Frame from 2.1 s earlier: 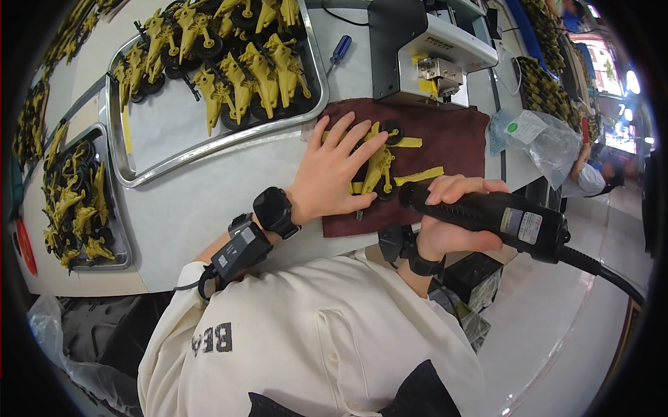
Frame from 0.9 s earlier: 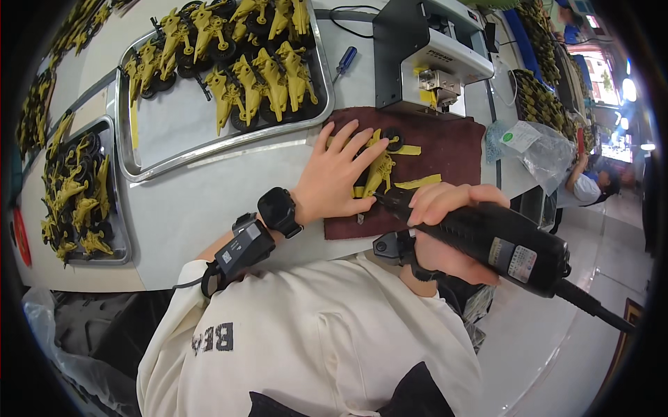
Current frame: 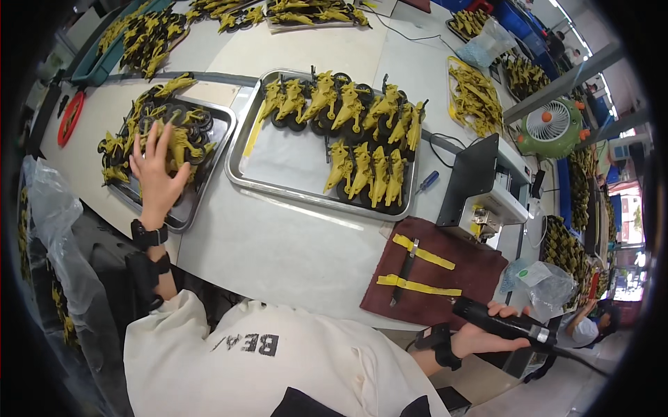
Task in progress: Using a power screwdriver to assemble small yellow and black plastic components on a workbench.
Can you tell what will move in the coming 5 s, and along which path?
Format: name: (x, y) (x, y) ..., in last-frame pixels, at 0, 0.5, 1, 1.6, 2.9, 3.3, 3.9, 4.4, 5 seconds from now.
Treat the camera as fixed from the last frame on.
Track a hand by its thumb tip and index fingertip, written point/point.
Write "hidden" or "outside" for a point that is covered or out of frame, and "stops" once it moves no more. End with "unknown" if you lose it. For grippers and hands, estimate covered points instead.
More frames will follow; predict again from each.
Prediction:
black power screwdriver: (503, 324) (515, 332) (537, 236) (546, 245) (501, 290) (542, 241) (500, 277) (536, 284) (513, 271)
yellow and black toy motorcycle: (182, 144) (207, 129) (233, 116) stops
yellow and black toy motorcycle: (323, 97) (320, 94) (424, 272) stops
left hand: (181, 165)/(168, 124) (303, 109)/(325, 73) (408, 289)/(437, 252) stops
right hand: (529, 343)/(529, 305) (529, 357)/(537, 307) (552, 229)/(542, 212) (563, 253)/(553, 222) (502, 316)/(498, 260) (564, 251)/(550, 219) (501, 303)/(496, 245) (555, 309)/(558, 255) (531, 290)/(520, 243)

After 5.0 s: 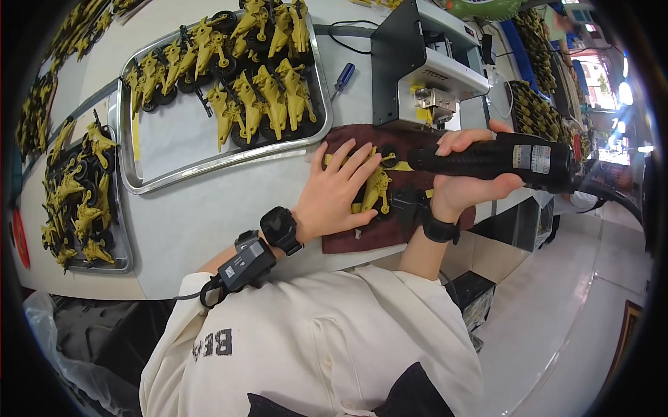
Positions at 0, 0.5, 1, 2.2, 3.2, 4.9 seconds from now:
black power screwdriver: (493, 160) (482, 137) (487, 134) (498, 158) (495, 169) (472, 145)
right hand: (528, 186)/(488, 118) (488, 152)/(464, 112) (503, 152)/(475, 94) (532, 183)/(500, 115) (519, 177)/(500, 141) (495, 140)/(478, 126)

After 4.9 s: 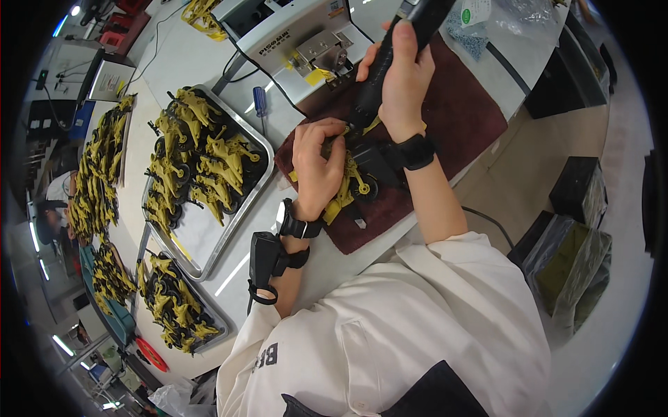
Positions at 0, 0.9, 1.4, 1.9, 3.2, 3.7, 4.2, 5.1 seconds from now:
black power screwdriver: (395, 52) (421, 38) (388, 30) (389, 38) (350, 36) (336, 41) (387, 3) (429, 171)
yellow and black toy motorcycle: (349, 175) (357, 172) (357, 173) (360, 172) (362, 174) (363, 175) (352, 172) (346, 168)
left hand: (338, 139)/(340, 130) (343, 136)/(343, 130) (346, 137)/(345, 130) (345, 135)/(344, 130) (350, 139)/(346, 132) (351, 141)/(346, 133) (342, 139)/(338, 133) (363, 200)/(323, 146)
right hand: (406, 24)/(386, 27) (440, 26)/(385, 10) (377, 31)/(347, 15) (389, 28)/(353, 14) (332, 41)/(320, 26) (309, 57)/(312, 34) outside (485, 250)/(403, 89)

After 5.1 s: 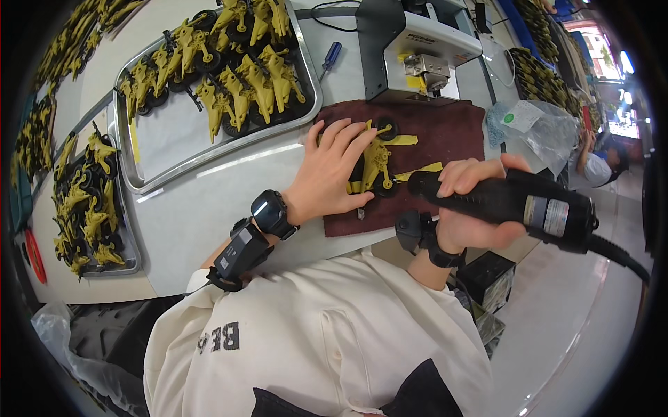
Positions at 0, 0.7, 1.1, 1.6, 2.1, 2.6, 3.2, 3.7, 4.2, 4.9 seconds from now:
black power screwdriver: (503, 202) (479, 191) (542, 103) (480, 212) (455, 203) (522, 202) (531, 171) (513, 57) (493, 167) (533, 128)
yellow and black toy motorcycle: (376, 161) (375, 159) (376, 159) (374, 157) (374, 158) (97, 182) hidden hidden hidden hidden
yellow and black toy motorcycle: (143, 83) (143, 83) (143, 83) (143, 83) (143, 83) (143, 83) (141, 86) (368, 165) (376, 164) (374, 166)
left hand: (367, 194)/(374, 132) (365, 194)/(373, 133) (366, 191)/(375, 133) (366, 191)/(373, 133) (367, 191)/(373, 133) (126, 210)/(90, 174) (140, 104)/(140, 61) (367, 185)/(365, 122) (381, 188)/(380, 127) (376, 194)/(376, 129)
right hand: (523, 255)/(507, 150) (476, 212)/(469, 151) (581, 107)/(561, 63) (491, 269)/(484, 148) (431, 231)/(438, 155) (564, 227)/(550, 164) (564, 187)/(545, 132) (519, 39)/(509, 27) (507, 181)/(484, 118) (573, 130)/(556, 82)

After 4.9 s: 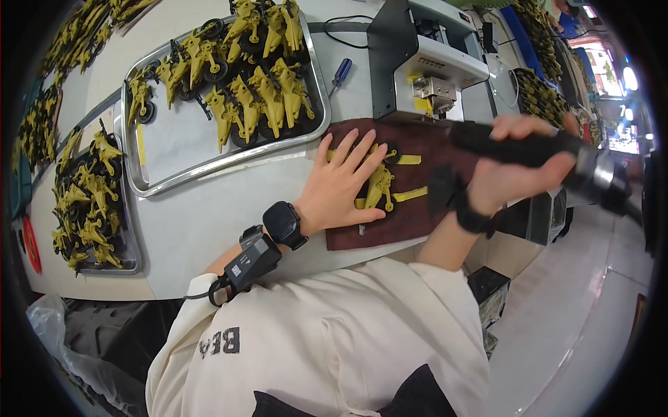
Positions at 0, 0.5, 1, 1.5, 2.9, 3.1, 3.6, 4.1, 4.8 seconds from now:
black power screwdriver: (534, 158) (496, 185) (468, 158) (527, 100) (527, 106) (518, 164) (484, 230) (476, 224) (488, 228)
right hand: (572, 163)/(560, 114) (506, 205)/(497, 125) (450, 162)/(448, 120) (539, 74)/(536, 62) (543, 91)/(534, 71) (529, 165)/(513, 117) (491, 247)/(488, 181) (473, 241)/(471, 190) (477, 257)/(486, 167)

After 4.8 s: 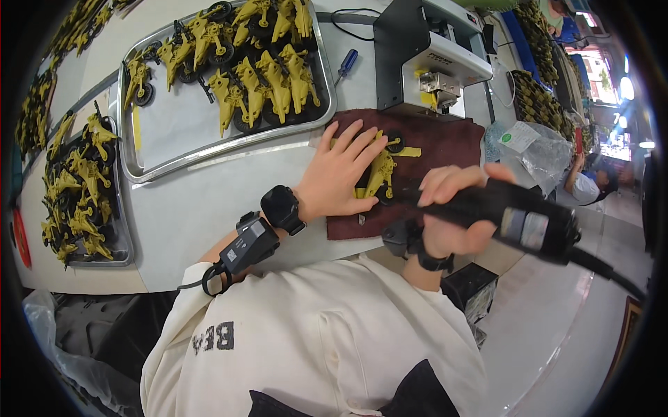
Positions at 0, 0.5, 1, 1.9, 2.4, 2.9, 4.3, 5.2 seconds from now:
black power screwdriver: (496, 216) (462, 205) (515, 221) (526, 182) (544, 102) (517, 192) (526, 196) (492, 139)
yellow and black toy motorcycle: (381, 170) (380, 169) (158, 141) hidden hidden hidden hidden hidden
yellow and black toy motorcycle: (138, 78) (138, 78) (138, 78) (122, 92) (234, 149) (376, 176) (389, 179) (383, 176)
left hand: (372, 196)/(385, 139) (371, 196)/(385, 138) (169, 173)/(122, 120) (117, 94)/(113, 55) (211, 137)/(233, 66) (367, 196)/(392, 147) (375, 208)/(396, 153) (369, 206)/(388, 151)
right hand: (487, 242)/(493, 159) (436, 219)/(444, 161) (550, 236)/(540, 189) (550, 186)/(540, 149) (539, 78)/(538, 65) (542, 207)/(523, 148) (559, 208)/(542, 150) (484, 126)/(487, 102)

